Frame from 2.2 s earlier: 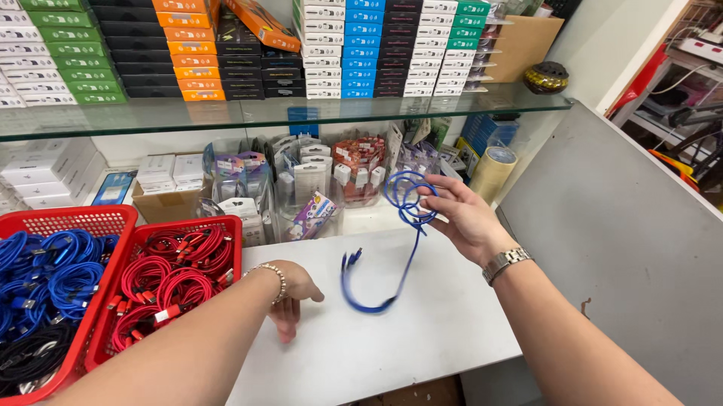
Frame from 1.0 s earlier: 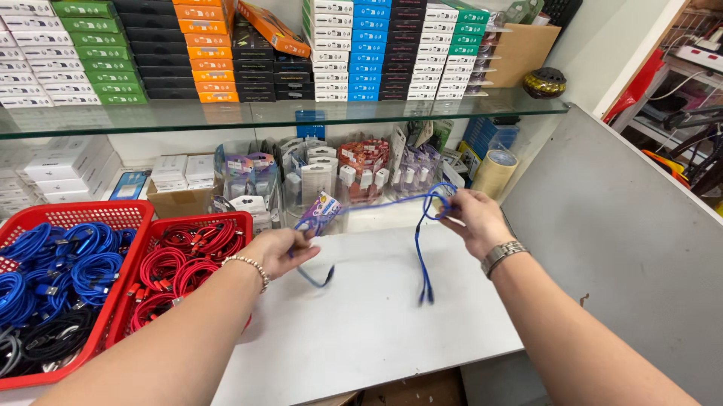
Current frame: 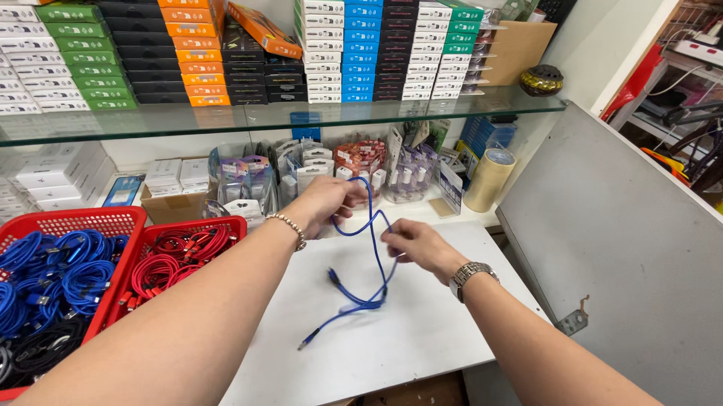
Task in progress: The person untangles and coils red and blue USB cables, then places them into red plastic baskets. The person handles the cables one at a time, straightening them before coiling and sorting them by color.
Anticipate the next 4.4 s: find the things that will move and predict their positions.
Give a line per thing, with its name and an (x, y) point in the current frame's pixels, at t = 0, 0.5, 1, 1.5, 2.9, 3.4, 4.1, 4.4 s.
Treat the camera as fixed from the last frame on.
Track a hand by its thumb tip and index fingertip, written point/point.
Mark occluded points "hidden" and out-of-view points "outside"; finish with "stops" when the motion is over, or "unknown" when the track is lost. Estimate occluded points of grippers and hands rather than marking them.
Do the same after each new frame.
blue multi-head USB cable: (373, 231) (369, 209) (345, 167) (407, 184) (385, 179) (312, 230) (373, 211) (358, 224)
left hand: (358, 190)/(365, 201) (259, 194)/(263, 192) (394, 243)/(393, 253) (343, 221)/(350, 241) (352, 195)/(356, 216) (343, 160)/(353, 172) (372, 157)/(386, 166) (364, 199)/(367, 214)
right hand: (383, 238)/(383, 244) (464, 198)/(459, 209) (397, 184)/(397, 196) (424, 180)/(414, 196) (403, 178)/(393, 191) (324, 251)/(311, 270) (366, 228)/(352, 236) (365, 223)/(354, 238)

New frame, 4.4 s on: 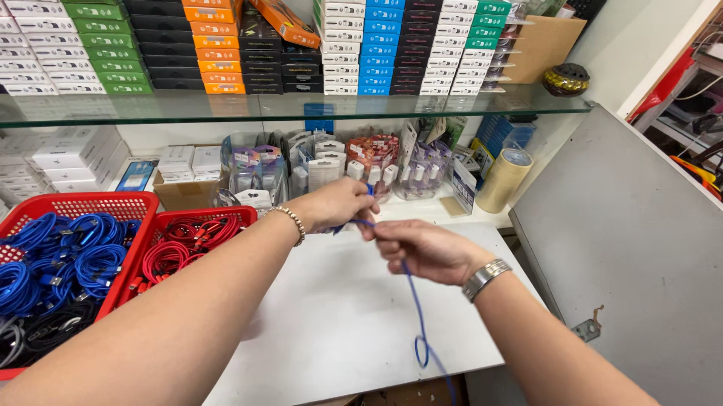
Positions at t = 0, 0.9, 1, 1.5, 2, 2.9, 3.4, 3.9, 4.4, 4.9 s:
blue multi-head USB cable: (369, 224) (370, 243) (375, 246) (358, 228) (366, 188) (378, 192) (368, 219) (383, 211) (390, 195) (392, 201)
left hand: (376, 198)/(378, 213) (353, 223)/(343, 234) (356, 232)/(339, 238) (329, 241)/(321, 256) (340, 146)/(344, 153) (381, 145)/(389, 159) (374, 191)/(365, 213) (373, 196)/(375, 203) (372, 188)/(380, 191) (382, 196)/(385, 199)
right hand: (377, 224)/(365, 240) (380, 259)/(378, 271) (394, 265)/(395, 276) (435, 219)/(432, 233) (388, 238)/(379, 257) (390, 230)/(374, 235) (406, 197)/(394, 204) (399, 198)/(387, 204) (416, 199)/(407, 197) (423, 199)/(397, 209)

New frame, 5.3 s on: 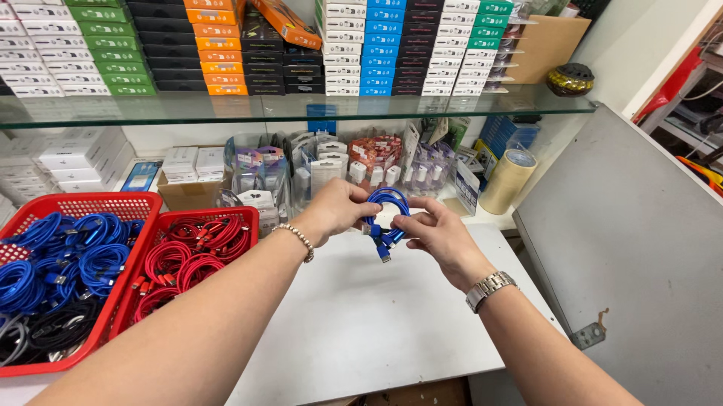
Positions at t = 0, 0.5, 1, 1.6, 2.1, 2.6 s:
blue multi-head USB cable: (385, 215) (287, 222) (132, 254) (72, 270) (52, 295) (76, 253)
left hand: (378, 210)/(376, 212) (276, 224)/(275, 216) (110, 260)/(100, 261) (55, 280)/(40, 286) (28, 297)/(3, 303) (73, 248)/(63, 247)
right hand: (400, 220)/(402, 208) (304, 218)/(299, 216) (155, 240)/(151, 242) (96, 263)/(103, 253) (72, 285)/(79, 270) (93, 244)/(101, 241)

